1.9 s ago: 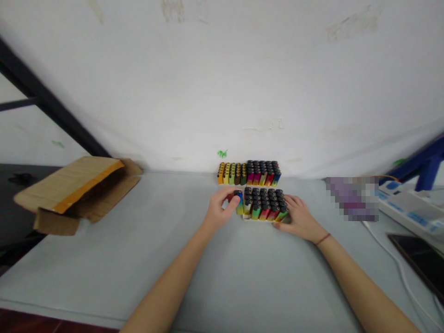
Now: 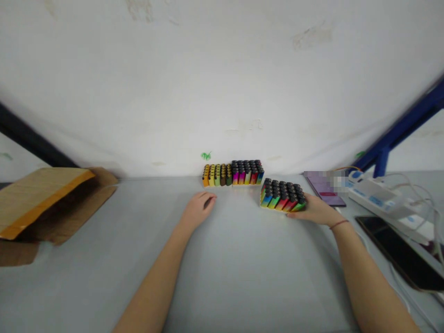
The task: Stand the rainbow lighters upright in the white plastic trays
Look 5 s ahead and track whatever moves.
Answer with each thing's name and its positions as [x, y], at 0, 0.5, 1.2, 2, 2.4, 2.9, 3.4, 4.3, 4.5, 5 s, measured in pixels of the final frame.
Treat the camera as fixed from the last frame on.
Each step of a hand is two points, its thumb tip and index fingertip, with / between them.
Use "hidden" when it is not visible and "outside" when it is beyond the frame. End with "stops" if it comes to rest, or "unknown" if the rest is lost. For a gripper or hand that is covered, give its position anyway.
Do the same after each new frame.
white plastic lighter tray: [282, 202] [282, 188] [275, 180] [276, 178] [276, 178] [276, 178] [276, 178] [276, 178] [276, 179] [282, 187]
blue and yellow lighter: [266, 199] [270, 186] [265, 179] [267, 177] [267, 177] [267, 177] [267, 177] [266, 178] [267, 179] [269, 181]
left hand: [214, 199]/[216, 199] [215, 200]/[218, 202] [216, 201]/[220, 201] [233, 211]/[233, 199] stops
right hand: [288, 213]/[287, 198] [290, 196]/[293, 194] [282, 185]/[287, 184] [245, 211]/[244, 194] [245, 211]/[244, 195] [246, 211]/[245, 195] [248, 199]/[248, 188] [282, 184]/[285, 183] [286, 185]/[288, 186] [289, 197]/[296, 194]

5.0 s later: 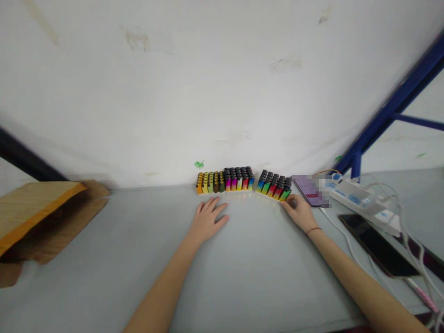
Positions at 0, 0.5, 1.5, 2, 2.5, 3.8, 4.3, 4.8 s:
white plastic lighter tray: [273, 191] [278, 201] [235, 254] [235, 260] [229, 254] stops
blue and yellow lighter: [260, 186] [263, 197] [215, 255] [208, 255] [185, 214] [189, 217] [189, 217] [180, 206]
red and green rainbow lighters: hidden hidden hidden hidden hidden [208, 245] [202, 218] [195, 222]
left hand: [226, 216]/[226, 205] [224, 217]/[224, 207] [223, 262]/[218, 230] [212, 258]/[207, 255] [189, 212]/[183, 205] [184, 209]/[179, 213] [181, 208]/[178, 199] [202, 223]/[200, 208]
right hand: [279, 200]/[286, 197] [281, 213]/[283, 192] [221, 249]/[209, 229] [212, 256]/[214, 244] [211, 249]/[215, 247] [207, 239]/[210, 238] [201, 215]/[197, 208] [197, 213]/[193, 204]

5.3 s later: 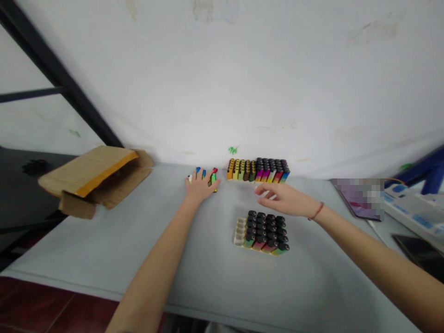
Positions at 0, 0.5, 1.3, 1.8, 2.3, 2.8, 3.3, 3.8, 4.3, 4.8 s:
white plastic lighter tray: [259, 238] [259, 238] [253, 238] [262, 244] [265, 244] [261, 238] stops
blue and yellow lighter: [203, 175] [210, 172] [215, 176] stops
white and blue rainbow lighters: [194, 175] [203, 173] [206, 175] stops
red and green rainbow lighters: [214, 178] [223, 178] stops
white, green and blue lighters: hidden hidden hidden [247, 225] [248, 225] [240, 212] [218, 201] [210, 195] [207, 195] [206, 196]
red and gold rainbow lighters: hidden hidden hidden hidden hidden [254, 223] [254, 225] [222, 203] [219, 199] [220, 194]
left hand: [219, 181]/[213, 172] [228, 189]/[224, 174] [251, 260]/[252, 203] [254, 232]/[256, 209] [256, 232]/[258, 212] [248, 217]/[243, 196] [224, 196]/[220, 190] [209, 193]/[208, 186] [209, 198]/[205, 187] [207, 210]/[207, 193]
right hand: [258, 200]/[255, 196] [259, 247]/[253, 215] [246, 245]/[245, 231] [249, 234]/[253, 232] [260, 227]/[256, 232] [250, 211]/[242, 214] [254, 219]/[255, 223] [225, 196]/[224, 190] [216, 210]/[222, 194] [222, 204]/[220, 195]

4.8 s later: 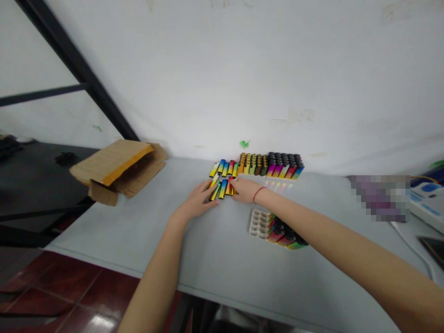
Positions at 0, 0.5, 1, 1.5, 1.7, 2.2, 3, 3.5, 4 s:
white plastic lighter tray: [273, 230] [273, 230] [282, 232] [287, 235] [287, 234] [286, 236] [280, 232] stops
bunch of red and blue rainbow lighters: hidden hidden [276, 224] [276, 224] [276, 223] [276, 223] [276, 219] [246, 188] [223, 183]
left hand: [218, 202]/[218, 186] [252, 228]/[249, 188] [284, 244]/[280, 211] [281, 241]/[279, 210] [282, 239]/[280, 208] [284, 239]/[282, 208] [285, 232]/[280, 213] [253, 184]/[247, 180] [224, 172]/[221, 177]
right hand: [233, 197]/[231, 188] [278, 245]/[258, 209] [291, 236]/[277, 208] [283, 233]/[273, 209] [288, 229]/[275, 208] [289, 225]/[275, 212] [288, 222]/[280, 222] [254, 195]/[254, 181] [220, 184]/[218, 181]

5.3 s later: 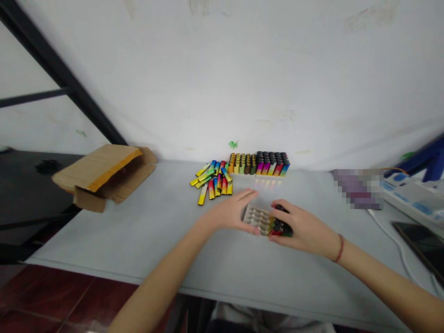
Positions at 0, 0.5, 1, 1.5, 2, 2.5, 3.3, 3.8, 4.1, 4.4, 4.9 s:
white plastic lighter tray: [265, 223] [272, 226] [275, 221] [278, 222] [279, 221] [283, 225] [279, 223] [276, 215] [278, 217] [282, 218] [285, 220]
bunch of pink rainbow lighters: hidden hidden hidden [282, 215] [283, 210] [287, 211] [207, 172] [214, 180] [211, 188] stops
bunch of green and gold rainbow lighters: hidden hidden hidden hidden [301, 215] [304, 219] [299, 219] [298, 215] [296, 216] [293, 214] [310, 202]
left hand: [257, 229]/[256, 192] [280, 244]/[274, 203] [288, 235]/[276, 200] [285, 229]/[280, 202] [289, 228]/[283, 202] [294, 228]/[287, 200] [214, 175]/[207, 168] [222, 177]/[212, 168] [278, 222]/[271, 193] [290, 232]/[282, 207] [292, 233]/[284, 208]
right hand: [272, 237]/[266, 219] [274, 224]/[273, 218] [278, 222]/[278, 217] [281, 225]/[274, 211] [292, 218]/[291, 200] [297, 217]/[294, 208] [294, 213]/[290, 208] [295, 207]/[289, 205] [292, 208]/[285, 203] [290, 207]/[285, 206] [305, 194]/[300, 191]

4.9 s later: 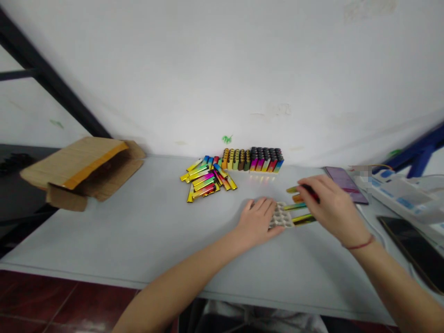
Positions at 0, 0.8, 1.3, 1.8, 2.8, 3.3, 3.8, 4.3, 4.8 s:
white plastic lighter tray: [277, 216] [258, 215] [258, 215] [258, 215] [282, 198] [291, 168] [297, 168] stops
bunch of green and gold rainbow lighters: [302, 198] [281, 185] [226, 169] [209, 171] hidden hidden hidden hidden hidden
green rainbow lighter: [304, 220] [309, 236] [185, 166] [194, 166] hidden hidden hidden hidden hidden
left hand: [284, 229]/[277, 204] [311, 255]/[300, 241] [191, 171]/[191, 170] [198, 166]/[200, 163] [230, 185]/[229, 175] [242, 196]/[245, 192] [245, 199]/[247, 197] [246, 200]/[248, 199] [246, 194]/[248, 186]
right hand: [298, 190]/[292, 188] [283, 173]/[283, 170] [222, 158]/[222, 157] [201, 158]/[205, 159] [285, 210]/[283, 195] [291, 174]/[287, 168] [273, 180]/[271, 177] [270, 179]/[269, 176] [277, 202]/[275, 199]

